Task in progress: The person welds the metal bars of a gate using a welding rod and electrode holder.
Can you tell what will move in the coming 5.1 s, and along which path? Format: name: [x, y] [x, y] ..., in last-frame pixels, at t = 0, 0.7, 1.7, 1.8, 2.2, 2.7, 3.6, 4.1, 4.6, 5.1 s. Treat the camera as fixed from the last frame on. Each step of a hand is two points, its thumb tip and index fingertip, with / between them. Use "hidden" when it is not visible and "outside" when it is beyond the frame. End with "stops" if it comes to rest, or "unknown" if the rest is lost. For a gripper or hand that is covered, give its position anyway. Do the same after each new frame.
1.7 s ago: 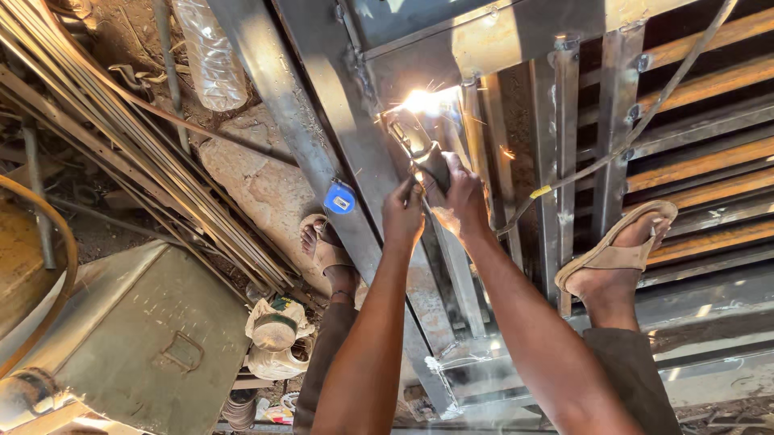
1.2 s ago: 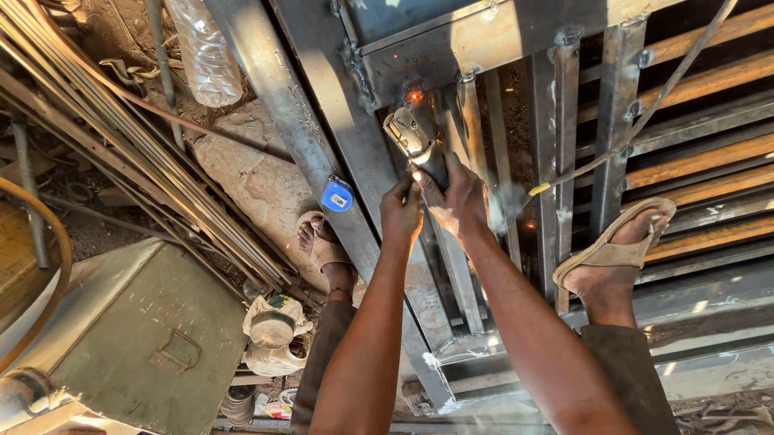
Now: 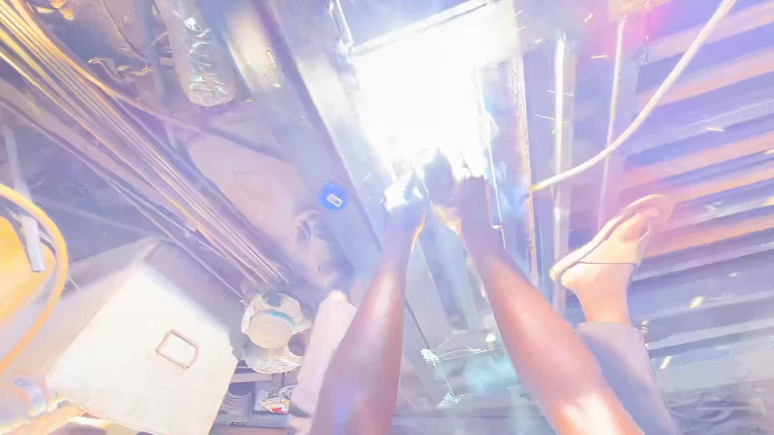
right hand: [430, 170]/[444, 147] [418, 171]/[437, 146] [418, 180]/[442, 151] [419, 180]/[443, 152] [421, 174]/[440, 151] [423, 174]/[446, 160] [420, 174]/[437, 152] [418, 176]/[436, 152] [427, 172]/[439, 150] [420, 173]/[442, 152]

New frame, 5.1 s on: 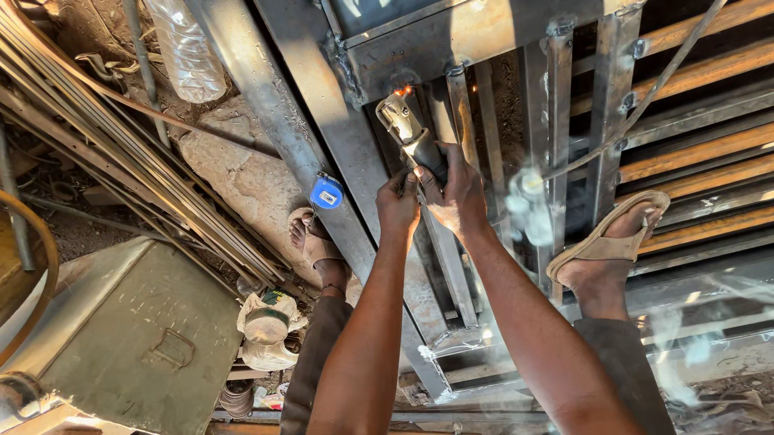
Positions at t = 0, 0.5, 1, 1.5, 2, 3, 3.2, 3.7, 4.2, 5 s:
welding electrode holder with black handle: [412, 138] [413, 143] [409, 139] [412, 140] [413, 138] [412, 144] [410, 145] [410, 145] [412, 149] [441, 127]
left hand: [414, 174]/[412, 168] [411, 179]/[411, 166] [412, 174]/[411, 168] [411, 173]/[410, 167] [415, 174]/[412, 169] [414, 178]/[412, 171] [415, 180]/[415, 175] [404, 179]/[404, 168] [413, 184]/[413, 177] [435, 188]/[419, 165]
right hand: [417, 168]/[438, 146] [423, 181]/[447, 147] [414, 168]/[435, 146] [417, 168]/[435, 144] [415, 168]/[439, 144] [419, 175]/[444, 147] [419, 175]/[448, 158] [431, 172]/[455, 154] [418, 177]/[441, 152] [419, 171]/[453, 130]

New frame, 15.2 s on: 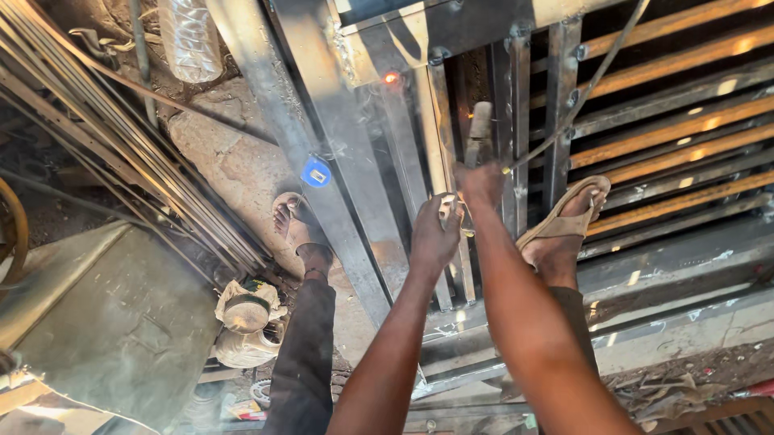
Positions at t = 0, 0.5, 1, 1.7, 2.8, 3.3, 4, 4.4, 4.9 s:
welding electrode holder with black handle: [476, 151] [502, 161] [517, 163] [438, 137] [417, 128] [420, 123] [415, 124] [424, 120] [417, 123]
left hand: [458, 212]/[447, 199] [406, 243]/[399, 236] [389, 258]/[380, 248] [423, 196]/[409, 167] [398, 176]/[385, 151] stops
right hand: [457, 166]/[489, 164] [482, 169]/[486, 171] [496, 181]/[500, 171] [411, 165]/[441, 143] [389, 150]/[413, 127] [389, 151]/[418, 128] [387, 150]/[411, 125] [390, 150]/[419, 130] [388, 153]/[428, 123]

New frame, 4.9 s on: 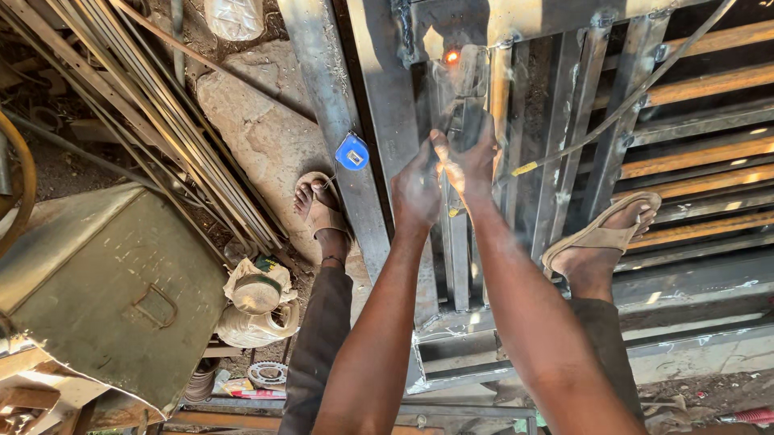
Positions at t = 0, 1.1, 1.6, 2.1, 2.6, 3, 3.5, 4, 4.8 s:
welding electrode holder with black handle: [468, 105] [467, 103] [475, 105] [467, 101] [471, 102] [468, 107] [464, 108] [435, 111] [436, 107]
left hand: [439, 163]/[425, 136] [437, 163]/[427, 139] [436, 166]/[428, 137] [435, 164]/[426, 140] [438, 170]/[433, 152] [437, 176]/[429, 152] [430, 169]/[419, 146] [425, 161]/[418, 144] [434, 158]/[428, 144]
right hand: [431, 135]/[479, 107] [428, 133]/[466, 116] [446, 139]/[485, 121] [430, 134]/[466, 114] [435, 142]/[490, 114] [451, 131]/[466, 108] [450, 139]/[477, 118] [435, 152]/[453, 115] [440, 145]/[455, 107]

